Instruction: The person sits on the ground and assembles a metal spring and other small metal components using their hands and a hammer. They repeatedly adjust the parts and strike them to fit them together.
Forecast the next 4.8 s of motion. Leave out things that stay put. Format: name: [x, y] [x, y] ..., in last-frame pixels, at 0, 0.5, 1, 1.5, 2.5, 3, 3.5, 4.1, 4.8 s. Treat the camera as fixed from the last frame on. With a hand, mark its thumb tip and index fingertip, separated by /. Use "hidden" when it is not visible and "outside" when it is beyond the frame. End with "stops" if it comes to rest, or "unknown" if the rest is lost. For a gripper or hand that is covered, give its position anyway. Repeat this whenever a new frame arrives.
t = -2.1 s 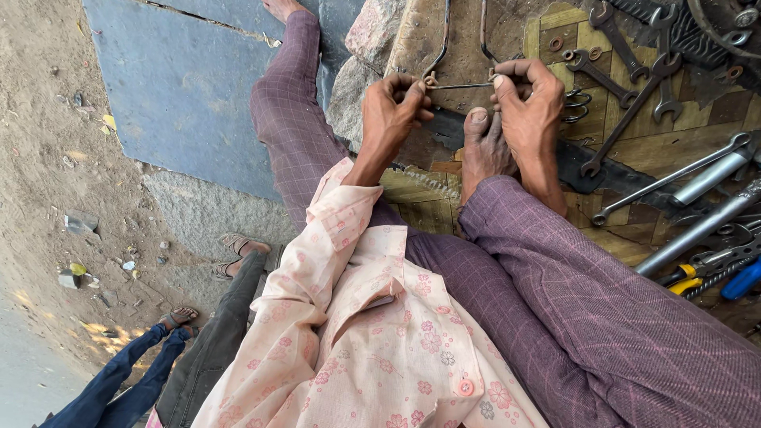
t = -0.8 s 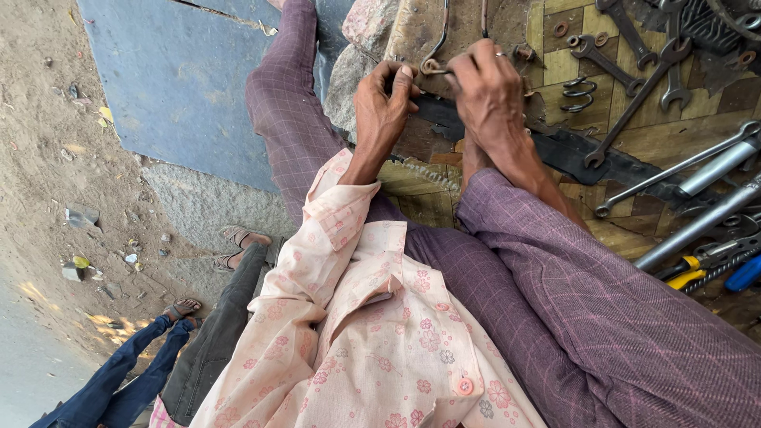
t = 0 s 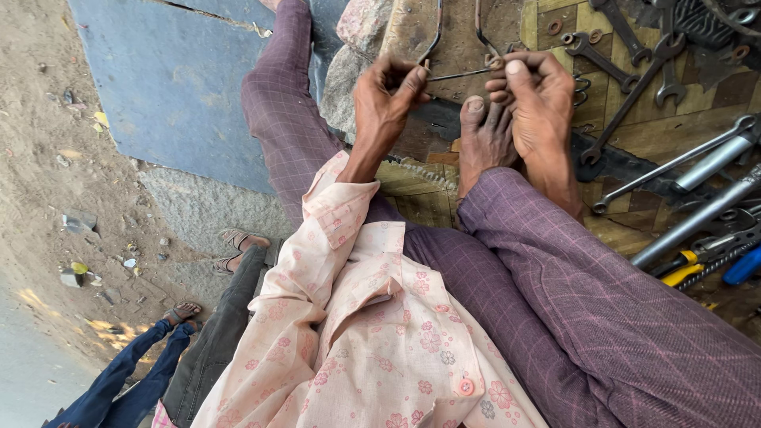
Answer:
left hand: [419, 71]/[416, 70] [410, 69]/[412, 65] [414, 78]/[410, 56] [415, 71]/[416, 58] [417, 76]/[407, 52] [417, 76]/[407, 54] [416, 75]/[412, 58] [417, 77]/[406, 53] [418, 77]/[410, 59]
right hand: [510, 64]/[511, 59] [502, 61]/[503, 55] [495, 72]/[501, 53] [489, 70]/[494, 52] [492, 70]/[503, 49] [493, 72]/[501, 51] [491, 69]/[500, 51] stops

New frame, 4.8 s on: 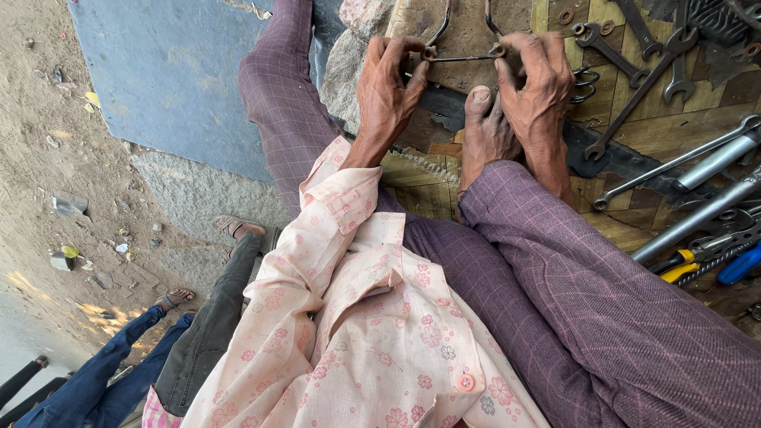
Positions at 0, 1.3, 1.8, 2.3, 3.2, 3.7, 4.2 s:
short metal link with looped ends: [463, 58] [462, 59] [460, 53] [477, 65] [473, 88] [472, 82] outside
left hand: [426, 65]/[419, 46] [427, 63]/[418, 41] [424, 57]/[415, 36] [443, 66]/[438, 104] [475, 91]/[481, 89] [470, 102]/[474, 93] [457, 31]/[474, 28]
right hand: [498, 61]/[508, 43] [497, 63]/[508, 38] [498, 62]/[504, 54] [505, 68]/[541, 41] [688, 83]/[722, 74] outside [687, 156]/[706, 136]

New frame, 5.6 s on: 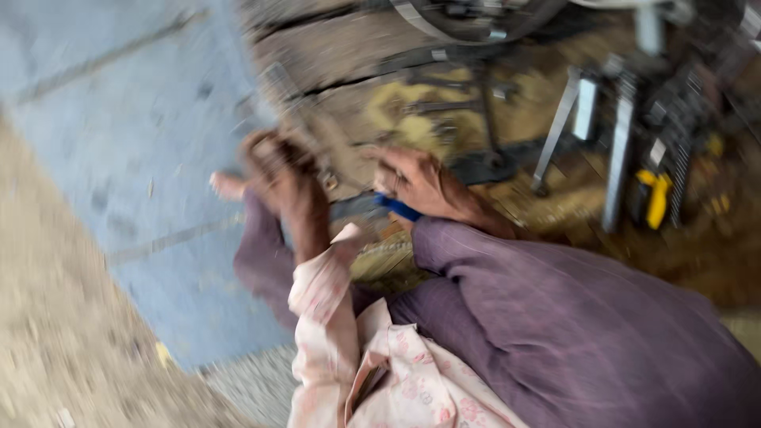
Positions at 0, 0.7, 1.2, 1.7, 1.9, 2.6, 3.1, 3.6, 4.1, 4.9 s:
short metal link with looped ends: hidden [245, 132] [265, 129] [273, 121] [282, 122] [280, 122] [271, 120] [278, 121] [273, 108] [265, 85]
blue-handled screwdriver: [386, 202] [372, 153] [389, 148] [394, 148] [394, 152] [374, 153] [352, 148] [387, 142] [396, 140] [309, 150]
short steel cylinder: [584, 109] [584, 109] [584, 109] [584, 109] [584, 109] [584, 109] [584, 109] [584, 109] [597, 80] [381, 97]
long bent socket wrench: hidden [730, 121] hidden hidden hidden outside outside [733, 160] [750, 141] [750, 141]
flat rusty blade with yellow tip: hidden [697, 109] [708, 117] [721, 108] stops
left hand: [270, 141]/[269, 135] [253, 148]/[246, 134] [266, 134]/[262, 128] [279, 131]/[274, 124] [280, 134]/[280, 125] [270, 129]/[282, 120] [268, 126]/[278, 117] [279, 125]/[284, 121] [284, 116]/[288, 106] [278, 94]/[295, 93]
right hand: [386, 171]/[375, 146] [695, 165]/[742, 137] [712, 118]/[736, 82] [717, 128]/[749, 108] [709, 131]/[732, 118] [533, 100]/[539, 87] [593, 104]/[601, 92] [753, 181]/outside [580, 95]/[604, 77] [359, 120]/[340, 94]

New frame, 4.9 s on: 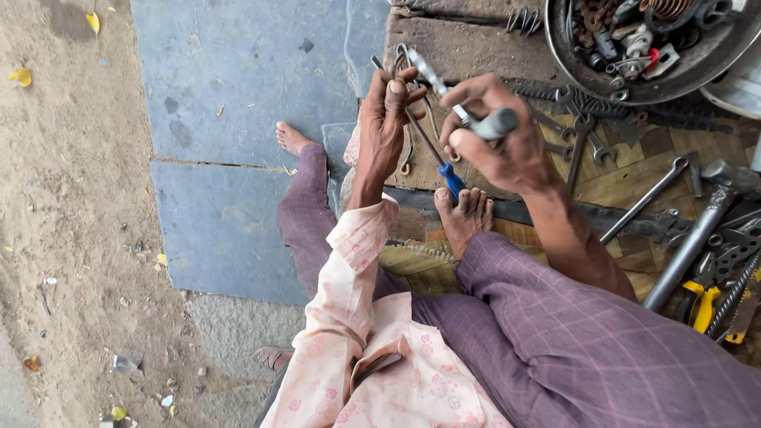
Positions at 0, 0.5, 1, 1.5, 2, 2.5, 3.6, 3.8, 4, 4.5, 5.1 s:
short metal link with looped ends: [385, 74] [385, 82] [427, 80] [420, 108] [426, 113] [420, 107] [395, 103] [391, 103] [387, 103] [407, 98] [428, 93]
blue-handled screwdriver: [428, 143] [424, 152] [434, 157] [423, 144] hidden hidden [466, 167] [430, 138] [444, 148] [465, 147] [449, 136]
long dark open-ended wrench: [577, 155] [577, 155] [577, 155] [577, 155] [577, 155] [577, 155] [577, 155] [577, 155] [590, 148] [624, 131] [494, 130]
short steel cylinder: [495, 126] [495, 121] [468, 105] [454, 169] [433, 181] [378, 170] [378, 188] [414, 207] [609, 154] [674, 239] [674, 239]
thin shiny metal pin: [433, 80] [435, 92] [429, 89] [424, 105] [424, 101] [426, 96] [412, 100] [452, 137] [480, 152] [551, 189] [634, 233]
left hand: [394, 86]/[405, 91] [399, 91]/[411, 86] [424, 91]/[428, 99] [398, 80]/[423, 92] [428, 58]/[422, 94] [396, 107]/[395, 61] [394, 43]/[406, 73] [393, 53]/[391, 80] [384, 64]/[384, 88] [405, 37]/[413, 60] [393, 33]/[414, 57]
right hand: [462, 138]/[457, 108] [464, 137]/[457, 107] [464, 128]/[459, 87] [425, 184]/[432, 162] [404, 191]/[413, 173] [366, 173]/[372, 145] [382, 204]/[384, 179] [439, 198]/[443, 184] [614, 150]/[640, 144] [619, 163]/[640, 161] [503, 139]/[483, 132]

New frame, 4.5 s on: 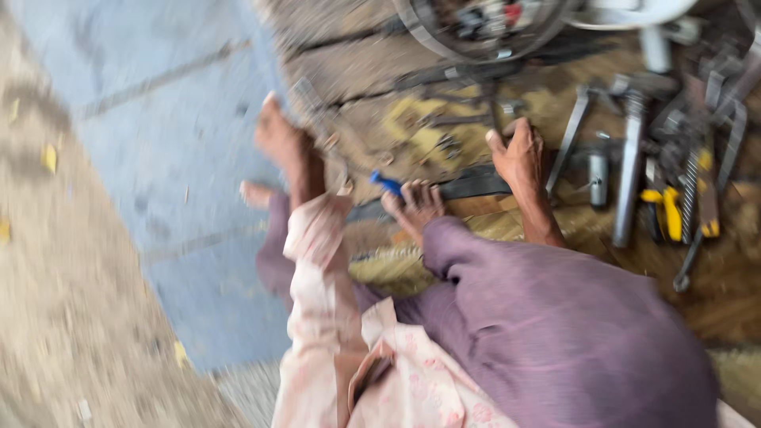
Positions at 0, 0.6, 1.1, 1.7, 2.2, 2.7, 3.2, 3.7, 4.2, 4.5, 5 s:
short metal link with looped ends: [294, 146] [315, 134] [314, 139] hidden hidden [294, 108] [295, 113] [307, 108] [316, 108] [314, 103] hidden
blue-handled screwdriver: [363, 170] [348, 164] [345, 170] [336, 165] [337, 161] [338, 157] [347, 171] [333, 171] [336, 172] hidden hidden
long dark open-ended wrench: [492, 107] [361, 155] [345, 155] [330, 158] [323, 174] [327, 173] [320, 166] [320, 153] [314, 165] [296, 169] [270, 171]
thin shiny metal pin: [446, 181] [534, 192] stops
left hand: [266, 97]/[282, 114] [260, 95]/[289, 108] [258, 99]/[286, 118] [256, 94]/[284, 103] [265, 92]/[299, 118] stops
right hand: [506, 133]/[522, 126] [371, 160]/[357, 158] [350, 157]/[337, 159] [333, 152]/[323, 138] [327, 169]/[309, 176] [337, 169]/[328, 132] [329, 215]/[335, 195] [327, 227]/[335, 198] [316, 240]/[323, 223] [294, 242]/[305, 227] [245, 235]/[264, 227]

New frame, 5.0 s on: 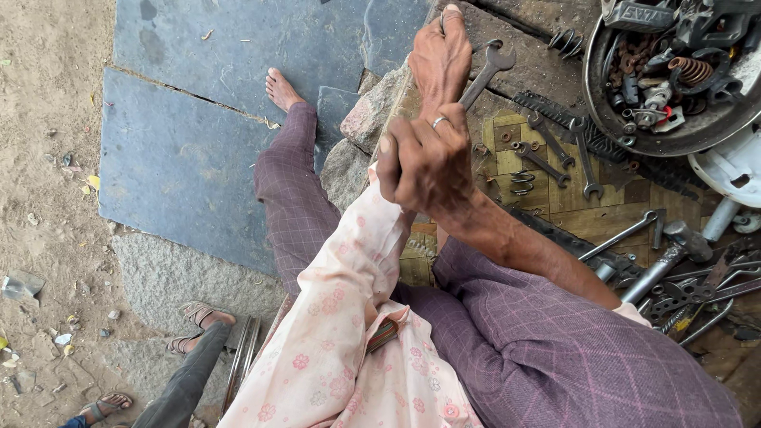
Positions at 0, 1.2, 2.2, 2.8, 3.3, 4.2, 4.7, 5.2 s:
short metal link with looped ends: hidden [403, 50] [451, 97] [447, 128] [463, 182] [474, 164] [466, 159] [465, 161]
blue-handled screwdriver: hidden [437, 118] hidden hidden [560, 172] stops
long dark open-ended wrench: [468, 99] [542, 170] hidden hidden [563, 165] stops
left hand: [446, 30]/[450, 60] [409, 49]/[422, 32] [441, 110]/[447, 95] [444, 140]/[446, 128] [450, 178]/[460, 176] [433, 170]/[434, 166] [440, 173]/[432, 161] [440, 173]/[436, 159]
right hand: [383, 135]/[396, 139] [460, 173]/[476, 162] [551, 242]/[569, 235] [582, 235]/[596, 227] [512, 184]/[505, 176] [511, 167]/[511, 163] [511, 159]/[515, 159] [493, 173]/[498, 163]

